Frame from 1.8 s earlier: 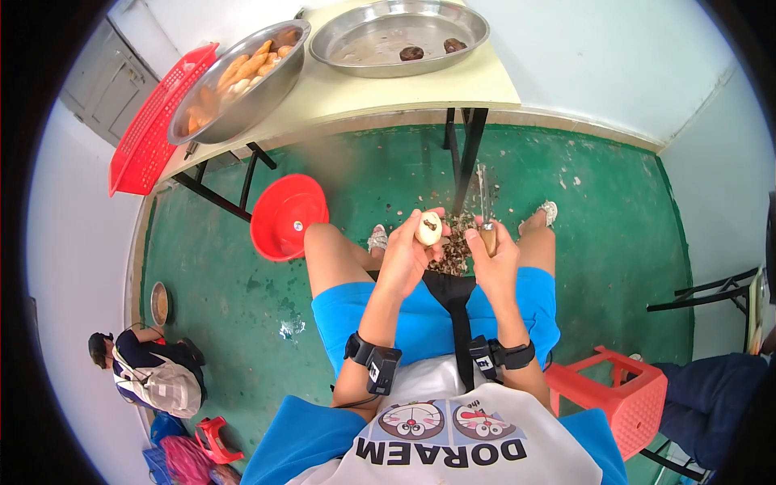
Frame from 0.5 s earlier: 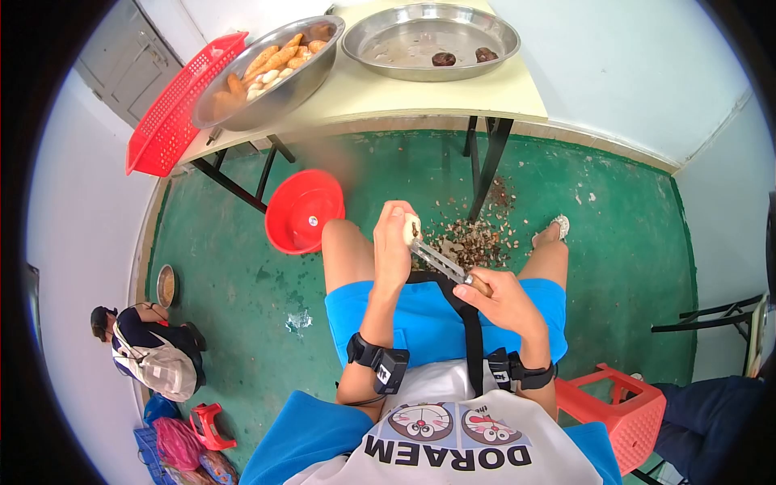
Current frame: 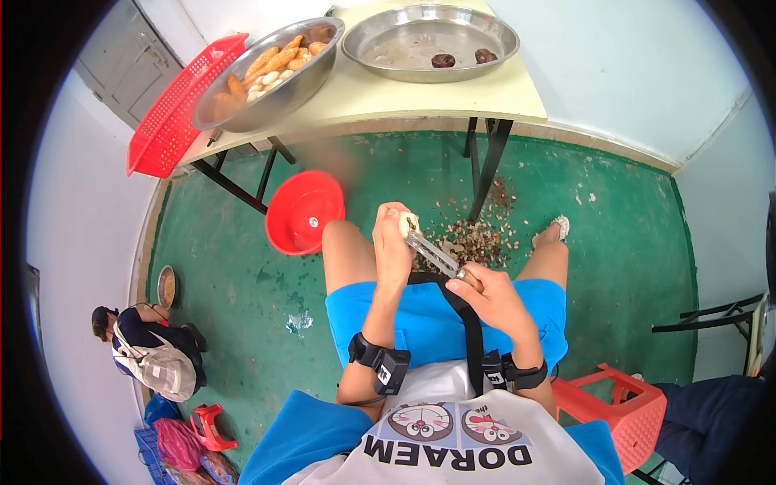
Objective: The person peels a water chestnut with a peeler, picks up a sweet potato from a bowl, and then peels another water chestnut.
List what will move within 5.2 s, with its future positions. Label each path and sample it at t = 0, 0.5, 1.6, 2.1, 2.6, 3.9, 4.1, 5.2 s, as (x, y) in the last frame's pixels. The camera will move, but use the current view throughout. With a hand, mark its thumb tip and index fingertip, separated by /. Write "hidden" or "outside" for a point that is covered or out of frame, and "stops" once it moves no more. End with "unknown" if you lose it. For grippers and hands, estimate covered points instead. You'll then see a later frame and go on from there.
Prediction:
metal peeler with wooden handle: (444, 262) (458, 245) (512, 225) (448, 254) (442, 263) (439, 262) (439, 263) (435, 253)
peeled white water chestnut: (409, 226) (406, 225) (443, 239) (414, 226) (411, 223) (411, 222) (413, 223) (410, 215)
left hand: (394, 211)/(411, 212) (387, 206)/(405, 210) (435, 219)/(453, 226) (393, 204)/(429, 216) (387, 204)/(410, 208) (389, 204)/(408, 210) (390, 208)/(404, 209) (390, 204)/(397, 205)
right hand: (450, 285)/(468, 290) (454, 270)/(467, 274) (492, 243)/(494, 238) (453, 276)/(473, 289) (448, 282)/(469, 294) (448, 282)/(470, 297) (450, 283)/(467, 303) (438, 272)/(453, 289)

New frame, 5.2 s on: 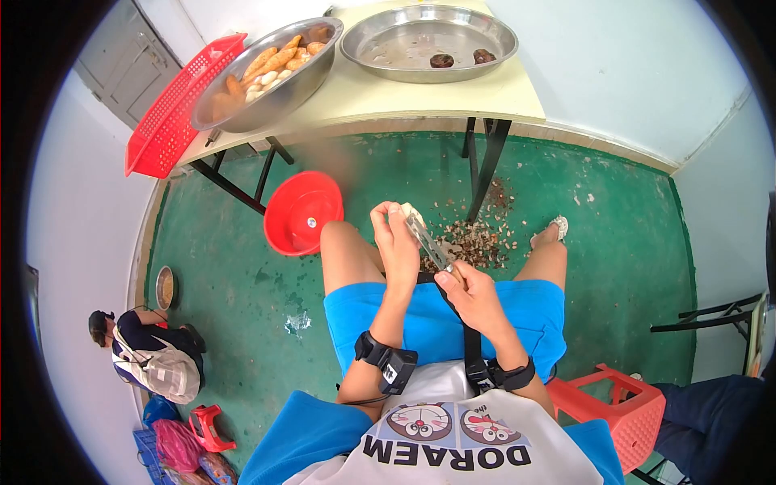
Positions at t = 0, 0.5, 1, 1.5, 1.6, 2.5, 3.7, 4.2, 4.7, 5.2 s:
metal peeler with wooden handle: (436, 255) (495, 237) (492, 234) (523, 227) (515, 226) (442, 259) (438, 255) (441, 254) (460, 235) (490, 238)
peeled white water chestnut: (411, 217) (448, 240) (463, 254) (446, 231) (441, 228) (411, 216) (407, 212) (411, 210) (409, 214) (450, 238)
left hand: (391, 206)/(398, 207) (437, 222)/(446, 217) (461, 233)/(464, 228) (434, 220)/(457, 212) (429, 218)/(452, 211) (393, 206)/(411, 193) (393, 210)/(403, 190) (396, 208)/(404, 188) (397, 207)/(403, 189) (442, 223)/(458, 219)
right hand: (439, 274)/(454, 291) (464, 256)/(472, 251) (470, 251)/(476, 252) (501, 244)/(501, 248) (497, 243)/(496, 250) (449, 277)/(472, 291) (447, 274)/(461, 288) (450, 270)/(458, 285) (458, 255)/(461, 269) (462, 259)/(467, 247)

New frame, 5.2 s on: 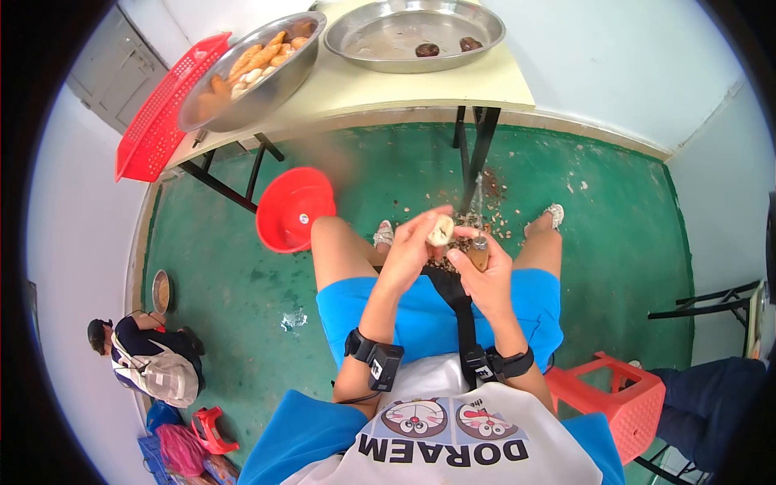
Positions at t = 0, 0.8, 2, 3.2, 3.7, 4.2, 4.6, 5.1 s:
metal peeler with wooden handle: (480, 228) (483, 221) (435, 248) (487, 222) (507, 216) (505, 216) (452, 231) (447, 225)
peeled white water chestnut: (440, 229) (428, 220) (408, 204) (442, 219) (458, 225) (460, 225) (423, 208) (419, 210)
left hand: (431, 213)/(448, 210) (412, 205)/(439, 203) (390, 198)/(410, 185) (423, 209)/(441, 199) (445, 218)/(458, 205) (443, 211)/(463, 216) (407, 200)/(422, 204) (404, 205)/(412, 199)
right hand: (453, 250)/(457, 237) (474, 243)/(479, 248) (438, 272)/(458, 282) (464, 245)/(469, 246) (481, 232)/(480, 232) (480, 236)/(484, 223) (458, 251)/(465, 246) (452, 246)/(460, 255)

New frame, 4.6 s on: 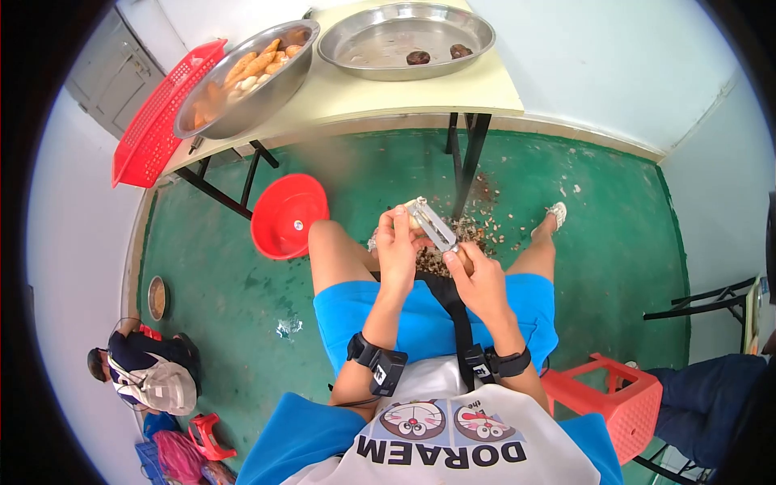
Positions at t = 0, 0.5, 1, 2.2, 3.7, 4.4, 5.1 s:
metal peeler with wooden handle: (443, 235) (438, 230) (465, 223) (471, 227) (494, 209) (501, 190) (487, 211)
peeled white water chestnut: (413, 213) (410, 215) (419, 221) (418, 190) (431, 161) (457, 200) (329, 105)
left hand: (398, 206)/(413, 210) (395, 211)/(403, 205) (440, 210)/(425, 216) (437, 183)/(422, 183) (442, 166)/(434, 145) (442, 177)/(444, 168) (330, 81)/(341, 88)
right hand: (449, 255)/(456, 250) (443, 250)/(451, 259) (467, 242)/(481, 239) (474, 246)/(486, 248) (485, 225)/(481, 227) (473, 201)/(471, 203) (480, 232)/(482, 235)

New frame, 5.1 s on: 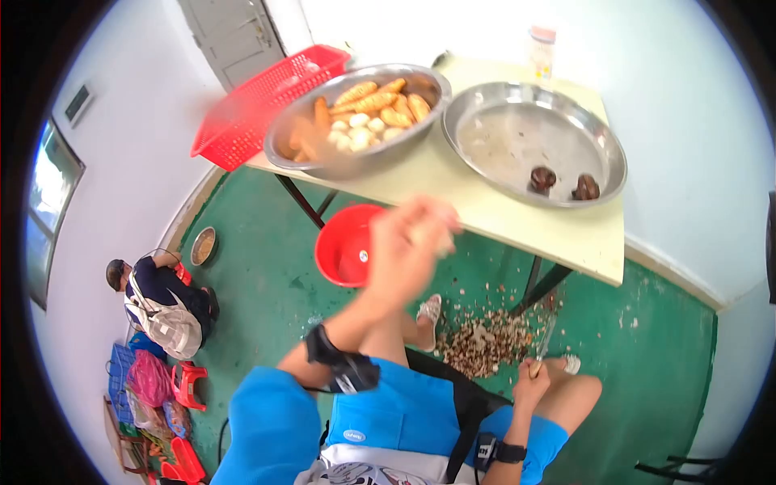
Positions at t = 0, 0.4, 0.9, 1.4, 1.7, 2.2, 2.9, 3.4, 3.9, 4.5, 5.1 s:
peeled orange sweet potato: (306, 141) (306, 141) (306, 141) (306, 141) (306, 141) (310, 118) (318, 137) stops
left hand: (445, 209)/(454, 221) (378, 139)/(378, 110) (402, 151)/(392, 132) (377, 129)/(380, 132) (371, 148)/(362, 145) (321, 136)/(309, 108) (319, 120)/(317, 113) (330, 105)/(319, 107) (384, 151)/(381, 136) (373, 137)/(356, 139) (441, 91)/(451, 73)

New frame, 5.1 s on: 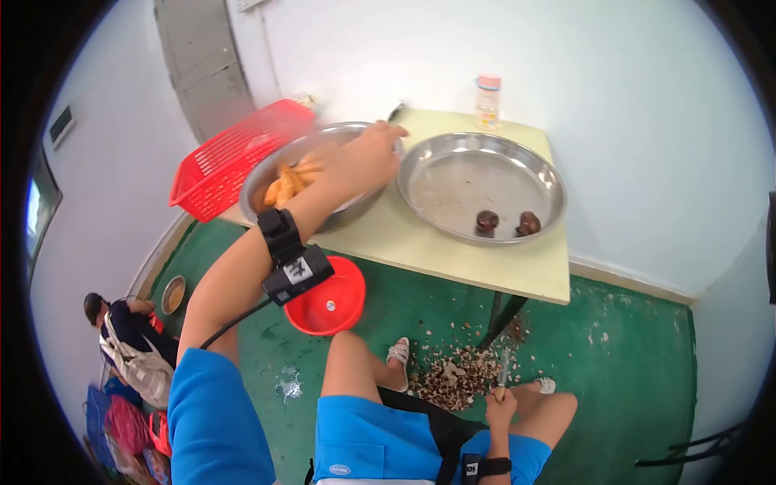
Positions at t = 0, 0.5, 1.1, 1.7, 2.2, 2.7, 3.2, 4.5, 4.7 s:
metal peeler with wooden handle: (502, 377) (507, 377) (530, 383) (486, 382) (506, 382) (513, 387) (505, 377) (503, 378) (498, 376)
dark unpeeled water chestnut: (487, 221) (493, 221) (489, 352) (468, 384) (486, 388) (479, 379) (479, 381) (478, 380) (472, 375)
left hand: (394, 153)/(402, 136) (498, 236)/(498, 217) (488, 331)/(494, 354) (464, 359)/(475, 383) (484, 372)/(487, 386) (472, 364)/(486, 376) (480, 363)/(489, 382) (484, 374)/(483, 378) (478, 369)/(473, 372)
right hand: (491, 395)/(493, 396) (495, 391)/(497, 397) (511, 387)/(509, 394) (469, 393)/(476, 391) (487, 387)/(489, 389) (493, 384)/(495, 389) (487, 385)/(492, 377) (492, 381)/(485, 394) (483, 381)/(478, 389)

